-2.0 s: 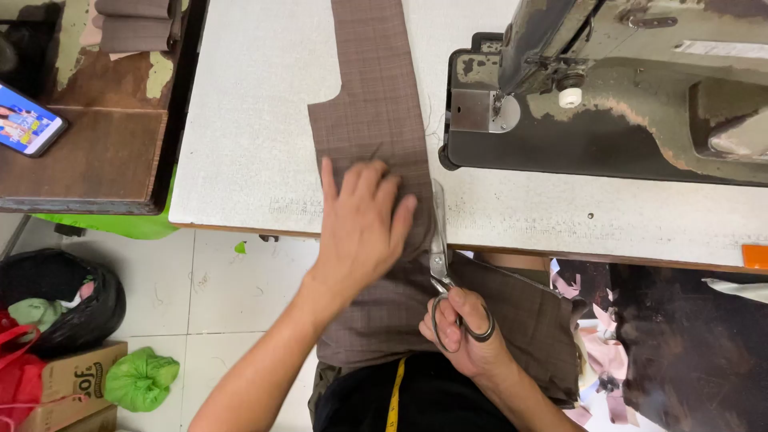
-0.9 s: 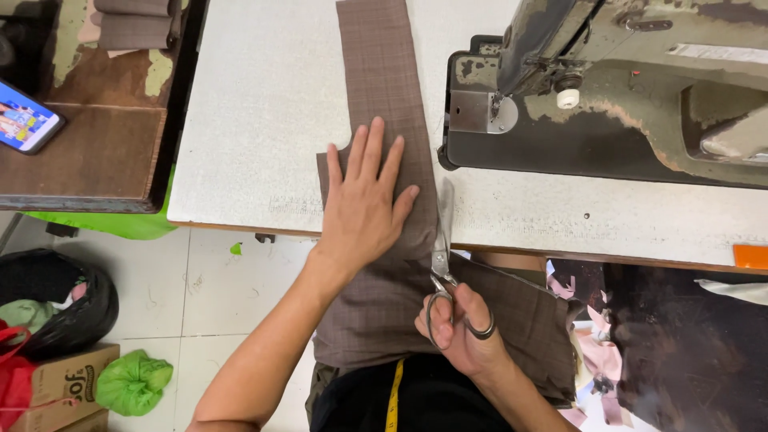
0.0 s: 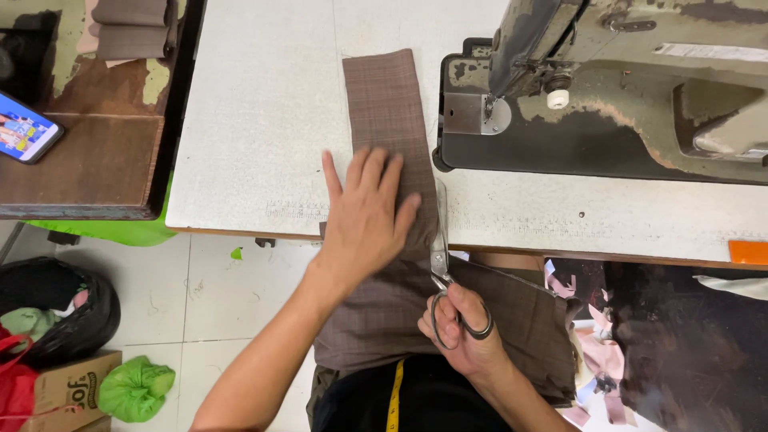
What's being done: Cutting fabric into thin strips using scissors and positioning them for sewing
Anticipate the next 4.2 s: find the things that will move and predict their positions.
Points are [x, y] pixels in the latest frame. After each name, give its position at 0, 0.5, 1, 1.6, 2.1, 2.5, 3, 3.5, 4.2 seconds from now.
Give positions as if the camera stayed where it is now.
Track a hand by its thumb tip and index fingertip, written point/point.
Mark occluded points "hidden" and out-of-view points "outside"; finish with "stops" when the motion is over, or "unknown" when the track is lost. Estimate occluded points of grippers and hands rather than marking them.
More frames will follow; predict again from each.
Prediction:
metal tailor's scissors: [439, 262] [438, 259] [442, 258] [445, 252] [452, 241] [584, 195] [610, 167] stops
notched brown fabric piece: [390, 210] [394, 226] [397, 239] [400, 253] [413, 269] [418, 240] [428, 268] [451, 323] [440, 321]
left hand: [417, 196]/[398, 158] [421, 190]/[407, 150] [423, 186]/[408, 144] [425, 183]/[416, 137] [432, 215]/[423, 168] [419, 186]/[414, 150] [429, 242]/[430, 233] [478, 307]/[454, 297] [422, 248]/[421, 264]
right hand: [449, 287]/[454, 320] [447, 285]/[454, 317] [454, 281]/[455, 314] [469, 271]/[452, 309] [480, 249]/[457, 290] [559, 238]/[589, 250] [499, 273]/[497, 258] [482, 287]/[475, 297] [628, 358]/[632, 333]

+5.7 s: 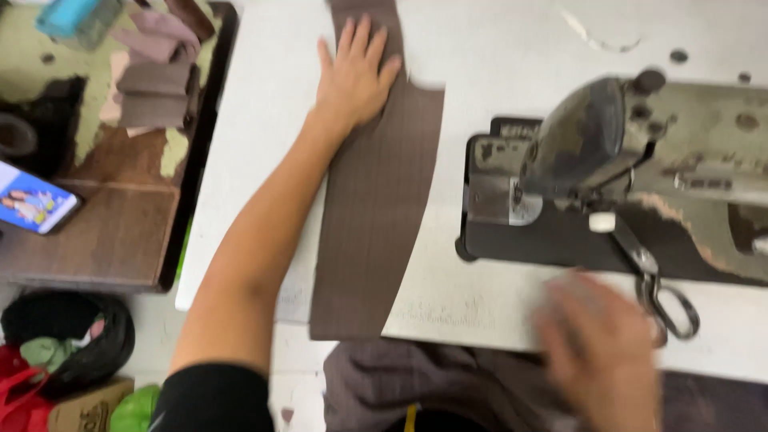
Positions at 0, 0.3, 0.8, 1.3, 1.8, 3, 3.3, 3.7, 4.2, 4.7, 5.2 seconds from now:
metal tailor's scissors: [647, 266] [645, 266] [627, 321] outside outside outside outside outside [479, 431] [473, 428] [468, 431]
notched brown fabric piece: [382, 174] [388, 191] [402, 225] [440, 292] [447, 299] [446, 304] [442, 299] [443, 301] [443, 300] [441, 295] [436, 300]
right hand: [544, 317]/[551, 290] [653, 322]/[666, 292] [645, 388]/[641, 368] outside outside outside outside outside outside outside outside

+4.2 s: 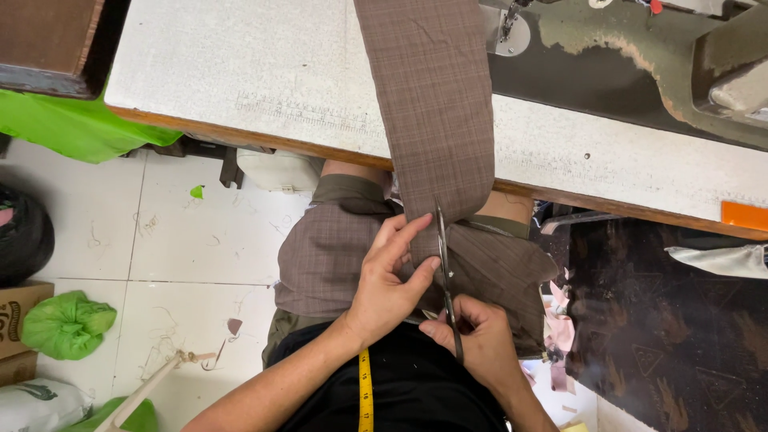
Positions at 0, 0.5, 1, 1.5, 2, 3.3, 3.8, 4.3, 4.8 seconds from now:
metal tailor's scissors: [446, 276] [441, 274] [436, 276] [434, 275] [432, 258] [428, 213] [420, 185] [412, 153] [406, 120]
left hand: [433, 257]/[429, 217] [428, 252]/[423, 211] [420, 234]/[419, 201] [414, 221]/[413, 192] [413, 223]/[411, 193] [421, 237]/[424, 233] [423, 238]/[426, 235] [425, 237]/[430, 241] [431, 245]/[439, 239]
right hand: [424, 324]/[451, 334] [418, 323]/[439, 331] [417, 323]/[449, 338] [414, 320]/[447, 340] [413, 306]/[446, 327] [408, 262]/[436, 283] [402, 233]/[436, 254] [394, 198]/[431, 223] [388, 159]/[430, 192]

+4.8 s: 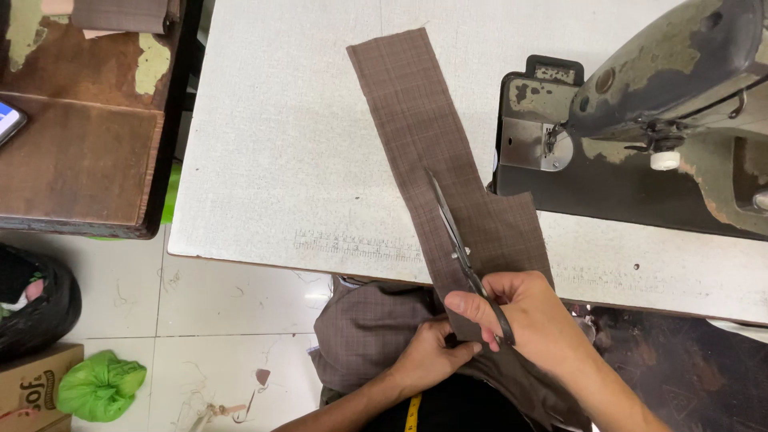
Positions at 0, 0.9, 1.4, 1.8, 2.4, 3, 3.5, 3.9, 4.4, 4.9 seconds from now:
metal tailor's scissors: [462, 254] [444, 198] [435, 172] [427, 149] [442, 196] [452, 243] [442, 222] [440, 213] [461, 177] [537, 355]
notched brown fabric piece: [466, 210] [461, 196] [458, 184] [480, 227] [462, 205] [458, 225] [449, 217] [450, 213] [480, 263] [420, 318]
narrow brown fabric strip: hidden hidden hidden hidden hidden hidden hidden hidden [398, 248] [336, 238]
left hand: [479, 345]/[487, 339] [484, 356]/[490, 348] [483, 359]/[491, 351] [483, 359]/[491, 349] [407, 298]/[407, 275] [421, 221]/[401, 157] [420, 223]/[399, 158] [420, 223]/[399, 157] [374, 190]/[360, 151] [399, 56]/[402, 46]
right hand: [448, 296]/[494, 333] [426, 230]/[463, 265] [418, 200]/[454, 235] [407, 174]/[445, 210] [425, 225]/[461, 259] [434, 282]/[471, 319] [421, 259]/[458, 297] [419, 245]/[452, 282] [440, 201]/[462, 237] [508, 394]/[545, 384]

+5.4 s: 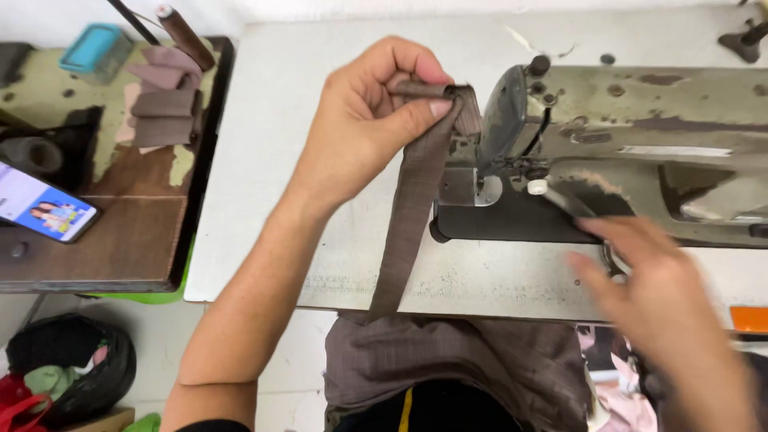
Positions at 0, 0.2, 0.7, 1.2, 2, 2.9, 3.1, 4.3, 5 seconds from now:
metal tailor's scissors: [596, 228] [622, 219] stops
narrow brown fabric strip: [412, 204] [409, 223] [438, 264] [449, 267] [409, 306] [433, 280] [441, 287] [498, 267] [482, 235]
left hand: [447, 107]/[439, 88] [417, 103]/[406, 80] [350, 167]/[353, 141] [331, 182]/[341, 188] [362, 209]/[369, 216] [429, 224]/[424, 228] [439, 228]/[435, 232] [480, 238]/[470, 234] [486, 227]/[482, 223]
right hand: [570, 269]/[585, 228] [408, 300]/[395, 271] [530, 361]/[536, 392] [589, 359]/[567, 345] [585, 354]/[577, 323] [532, 206]/[539, 199] [507, 209]/[508, 199] [540, 320]/[519, 318] [494, 212]/[497, 193]

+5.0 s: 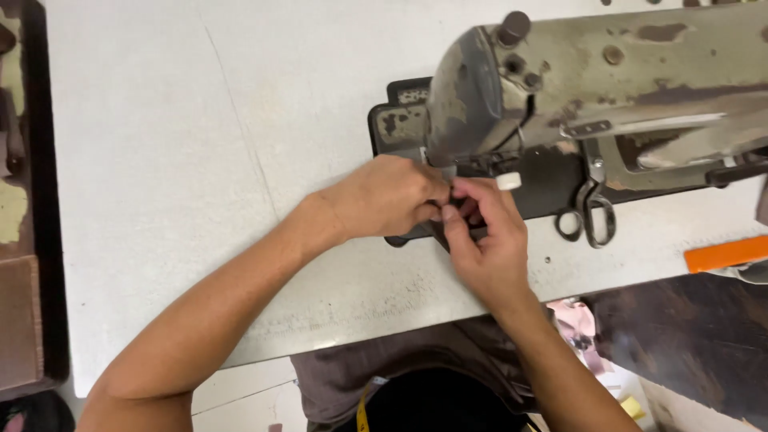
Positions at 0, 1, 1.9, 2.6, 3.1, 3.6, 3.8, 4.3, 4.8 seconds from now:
narrow brown fabric strip: [444, 232] [432, 212] [430, 213] [429, 214] [429, 213] [429, 211] [432, 209] [432, 210] [431, 182]
left hand: [446, 219]/[439, 212] [422, 197]/[434, 188] [422, 214]/[422, 203] [426, 209]/[418, 205] [421, 202]/[420, 201] [424, 204]/[424, 197] [426, 201]/[424, 194] [427, 200]/[416, 196] [429, 192]/[413, 165]
right hand: [455, 206]/[456, 183] [443, 208]/[439, 199] [439, 210]/[437, 212] [435, 213]/[437, 214] [440, 214]/[437, 215] [437, 211]/[440, 213] [445, 210]/[446, 216] [444, 212]/[455, 219] [434, 237]/[433, 207]

